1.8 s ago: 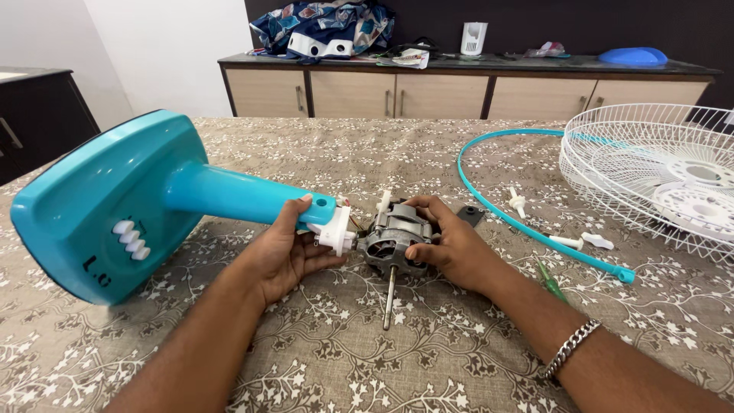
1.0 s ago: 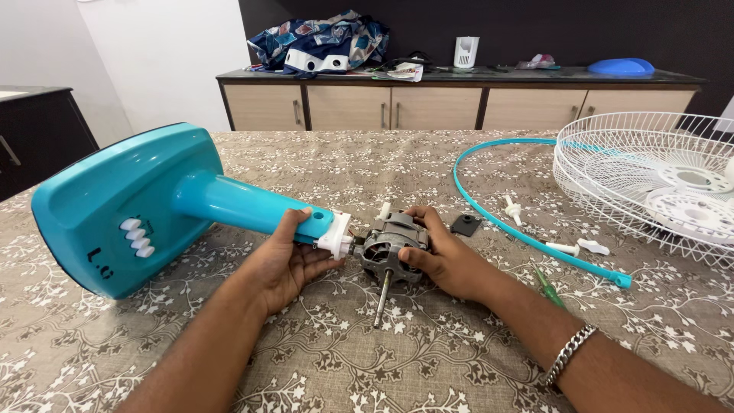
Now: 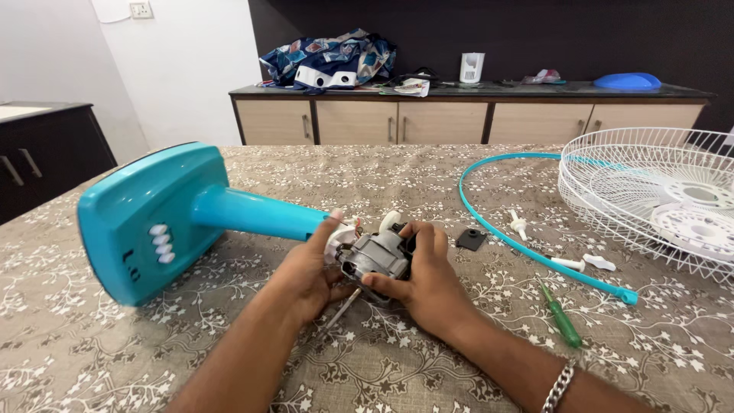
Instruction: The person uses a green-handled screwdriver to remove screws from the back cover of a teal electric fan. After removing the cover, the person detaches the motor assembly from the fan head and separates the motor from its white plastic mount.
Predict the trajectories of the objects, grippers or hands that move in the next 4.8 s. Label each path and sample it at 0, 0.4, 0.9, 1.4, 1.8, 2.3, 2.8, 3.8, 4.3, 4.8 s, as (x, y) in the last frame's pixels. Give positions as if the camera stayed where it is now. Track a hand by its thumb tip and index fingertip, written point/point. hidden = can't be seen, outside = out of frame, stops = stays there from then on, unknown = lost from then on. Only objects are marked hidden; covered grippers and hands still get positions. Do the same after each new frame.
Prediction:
grey metal fan motor: (376, 258) (363, 255) (357, 253) (375, 245) (365, 253) (364, 255) (368, 255) (369, 254) (368, 250) (349, 260)
small black gearbox cover: (470, 239) (470, 239) (470, 239) (467, 239) (465, 239) (454, 230) (410, 254) (391, 253) (444, 243) (445, 247)
left hand: (338, 220)/(345, 239) (346, 225)/(346, 238) (320, 208)/(294, 202) (369, 286)/(370, 196) (359, 295)/(371, 191) (362, 298)/(372, 219) (364, 303)/(379, 219) (364, 289)/(376, 216) (366, 286)/(374, 212) (316, 196)/(315, 193)
right hand: (363, 282)/(406, 232) (363, 274)/(401, 230) (411, 255)/(409, 233) (440, 238)/(443, 223) (469, 231)/(478, 224) (456, 230)/(460, 220) (422, 248)/(412, 239) (399, 254)/(396, 247) (452, 234)/(457, 226) (529, 216)/(536, 214)

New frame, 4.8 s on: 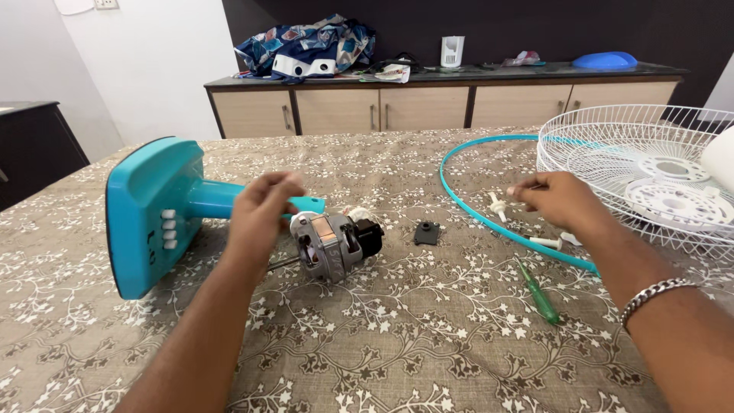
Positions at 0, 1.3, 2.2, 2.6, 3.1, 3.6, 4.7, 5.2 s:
grey metal fan motor: (335, 244) (346, 233) (346, 248) (345, 249) (344, 249) stops
small black gearbox cover: (427, 233) (427, 233) (427, 233) (427, 233) (427, 232) (428, 231) (409, 204) (396, 196)
white plastic gear shaft: (498, 205) (389, 243) (396, 259) (388, 274) (388, 231) (453, 212) (438, 201) (427, 202)
left hand: (298, 181)/(298, 178) (362, 264)/(344, 207) (359, 207)/(363, 201) (364, 214)/(362, 205) (348, 203)/(358, 202) (356, 202)/(359, 198) (396, 222)/(391, 192) (388, 205)/(388, 179)
right hand: (513, 195)/(520, 193) (393, 236)/(383, 226) (397, 249)/(388, 233) (391, 289)/(382, 267) (393, 241)/(391, 230) (444, 216)/(445, 209) (410, 213)/(413, 205) (434, 182)/(411, 179)

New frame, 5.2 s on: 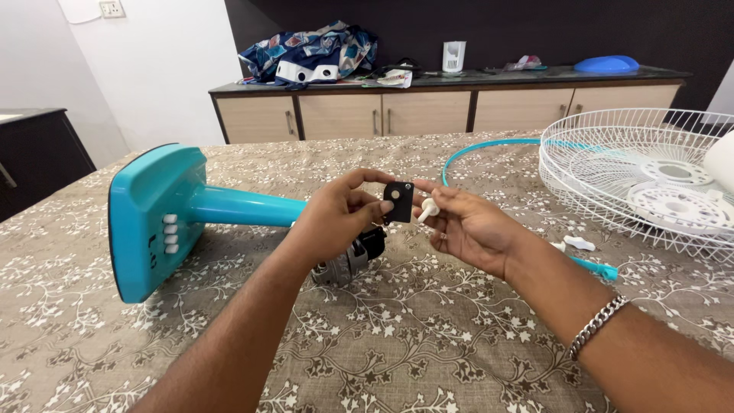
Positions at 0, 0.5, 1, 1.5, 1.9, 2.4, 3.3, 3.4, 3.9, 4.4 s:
small black gearbox cover: (398, 202) (401, 213) (401, 220) (399, 208) (393, 202) (400, 214) (397, 246) (392, 257) (384, 257) (380, 257)
white plastic gear shaft: (429, 208) (420, 201) (413, 191) (422, 187) (410, 206) (400, 204) (391, 230) (389, 232) (379, 241) (374, 241)
left hand: (390, 210)/(389, 184) (389, 214)/(396, 194) (390, 217)/(397, 202) (386, 211)/(393, 190) (382, 204)/(390, 185) (387, 213)/(397, 195) (342, 197)/(346, 178) (344, 206)/(348, 189) (349, 212)/(355, 209) (348, 211)/(355, 206)
right hand: (435, 188)/(413, 185) (431, 186)/(420, 199) (427, 184)/(412, 182) (430, 186)/(415, 180) (416, 213)/(406, 193) (409, 216)/(417, 202) (400, 245)/(396, 219) (397, 257)/(387, 232) (394, 259)/(384, 243) (381, 263)/(388, 243)

